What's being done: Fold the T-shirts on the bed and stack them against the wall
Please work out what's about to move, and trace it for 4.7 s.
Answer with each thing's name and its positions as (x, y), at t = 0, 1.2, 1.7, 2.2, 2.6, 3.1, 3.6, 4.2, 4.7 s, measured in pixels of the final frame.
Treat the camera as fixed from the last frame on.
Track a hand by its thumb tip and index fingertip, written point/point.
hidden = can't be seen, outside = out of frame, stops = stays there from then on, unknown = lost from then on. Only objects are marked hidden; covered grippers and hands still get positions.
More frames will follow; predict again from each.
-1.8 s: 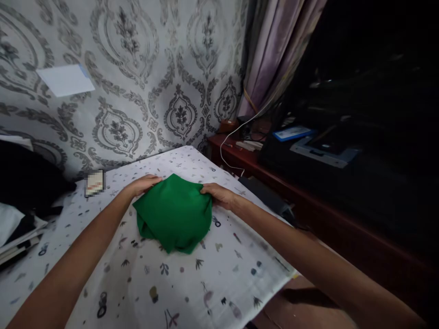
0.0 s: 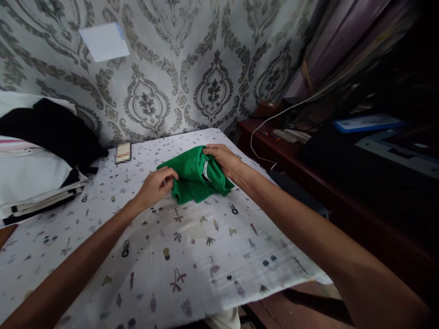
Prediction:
green T-shirt: (193, 175) (195, 170) (196, 172) (194, 175) (192, 177) (190, 181) (188, 191) (192, 192) (196, 189)
left hand: (173, 181)/(179, 182) (170, 179)/(178, 180) (175, 184)/(176, 182) (174, 190)/(171, 182) (181, 195)/(178, 182) (164, 207)/(159, 213) (164, 169)/(157, 172) (173, 179)/(171, 177) (177, 171)/(176, 173)
right hand: (200, 153)/(206, 152) (199, 146)/(200, 143) (197, 150)/(198, 146) (193, 155)/(194, 151) (191, 158)/(191, 155) (191, 194)/(182, 190) (202, 169)/(204, 168) (209, 171)/(208, 172) (213, 173)/(215, 175)

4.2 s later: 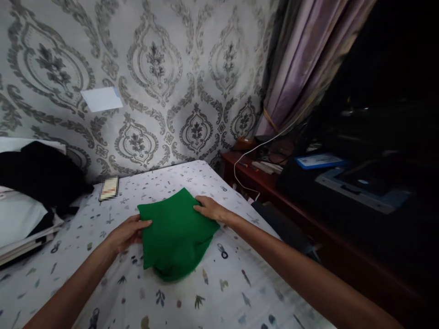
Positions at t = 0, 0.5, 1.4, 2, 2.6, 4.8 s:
green T-shirt: (176, 234) (180, 231) (190, 172) stops
black T-shirt: (43, 174) (43, 174) (43, 174) (43, 174) (43, 174) (159, 283)
left hand: (156, 220)/(155, 217) (161, 210)/(161, 210) (178, 169)/(176, 167) (181, 168)/(176, 163) (120, 206)/(122, 197) (52, 253)/(49, 252)
right hand: (194, 207)/(194, 208) (198, 210)/(201, 211) (205, 169)/(205, 166) (201, 164)/(203, 158) (188, 182)/(187, 179) unknown

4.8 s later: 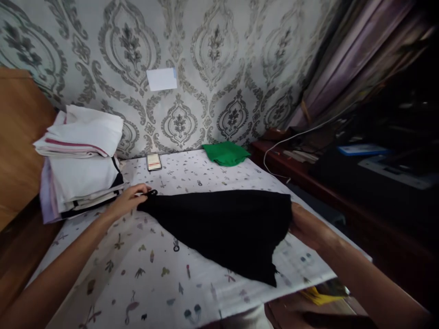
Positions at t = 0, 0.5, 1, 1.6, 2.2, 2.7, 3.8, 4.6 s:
black T-shirt: (226, 226) (193, 195) (193, 201) (192, 215) (192, 218) (189, 215) (199, 213) (198, 217)
left hand: (148, 196)/(144, 196) (125, 165)/(115, 161) (116, 214)/(116, 202) (144, 265)/(129, 266) (174, 181)/(172, 182) (180, 181)/(178, 178) (212, 258)/(210, 254) (248, 262)/(243, 243)

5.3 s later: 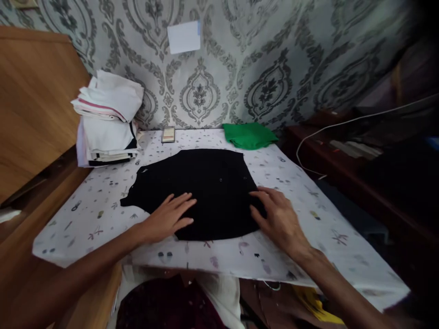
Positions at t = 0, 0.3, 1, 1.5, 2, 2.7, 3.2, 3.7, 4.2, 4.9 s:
left hand: (192, 220)/(197, 203) (146, 178)/(147, 171) (136, 169)/(136, 163) (132, 191)/(124, 192) (139, 170)/(136, 171) (155, 178)/(155, 165) (151, 192)/(155, 177) (166, 207)/(172, 198) (179, 164)/(180, 163) (185, 154)/(185, 153)
right hand: (252, 205)/(248, 194) (192, 233)/(185, 216) (153, 231)/(146, 220) (155, 226)/(146, 217) (156, 228)/(148, 219) (156, 234)/(146, 226) (195, 220)/(187, 213) (268, 215)/(262, 205) (247, 176)/(242, 173) (242, 153)/(237, 151)

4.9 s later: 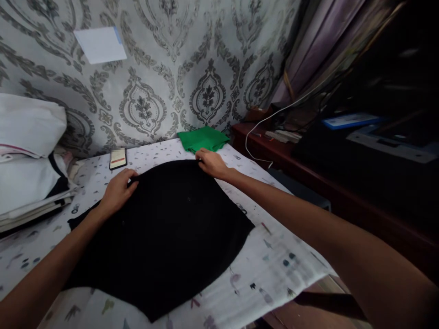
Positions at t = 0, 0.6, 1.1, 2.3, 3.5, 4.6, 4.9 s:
black T-shirt: (161, 233) (164, 238) (151, 237) (144, 221) (149, 220) (146, 218) (153, 216)
left hand: (137, 182)/(138, 179) (157, 201)/(157, 185) (155, 323)/(157, 299) (136, 239)/(136, 230) (118, 267)/(114, 265) (150, 254)/(157, 228) (120, 243)/(127, 222)
right hand: (201, 163)/(196, 161) (182, 187)/(176, 181) (244, 248)/(230, 232) (229, 200)/(226, 192) (222, 210)/(222, 207) (231, 195)/(227, 190) (224, 201)/(219, 194)

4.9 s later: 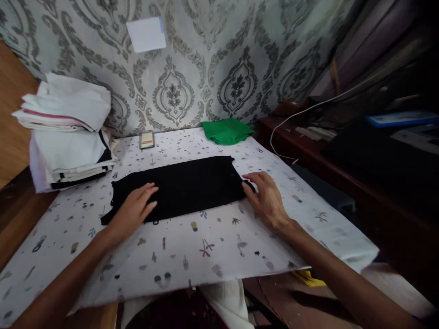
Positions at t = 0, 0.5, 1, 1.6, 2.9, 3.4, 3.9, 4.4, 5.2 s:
black T-shirt: (178, 187) (177, 188) (177, 187) (192, 184) (195, 184) (207, 179) (216, 181) (221, 181) (221, 180)
left hand: (154, 201)/(158, 189) (120, 182)/(116, 181) (117, 179)/(113, 178) (152, 160)/(148, 156) (150, 170)/(145, 168) (173, 147)/(171, 144) (228, 146)/(221, 144) (235, 155)/(234, 150) (199, 156)/(194, 159)
right hand: (244, 183)/(239, 177) (107, 231)/(104, 227) (108, 224)/(105, 217) (164, 202)/(162, 199) (157, 214)/(151, 213) (192, 199)/(179, 180) (242, 192)/(232, 186) (255, 188)/(248, 181) (203, 190)/(198, 177)

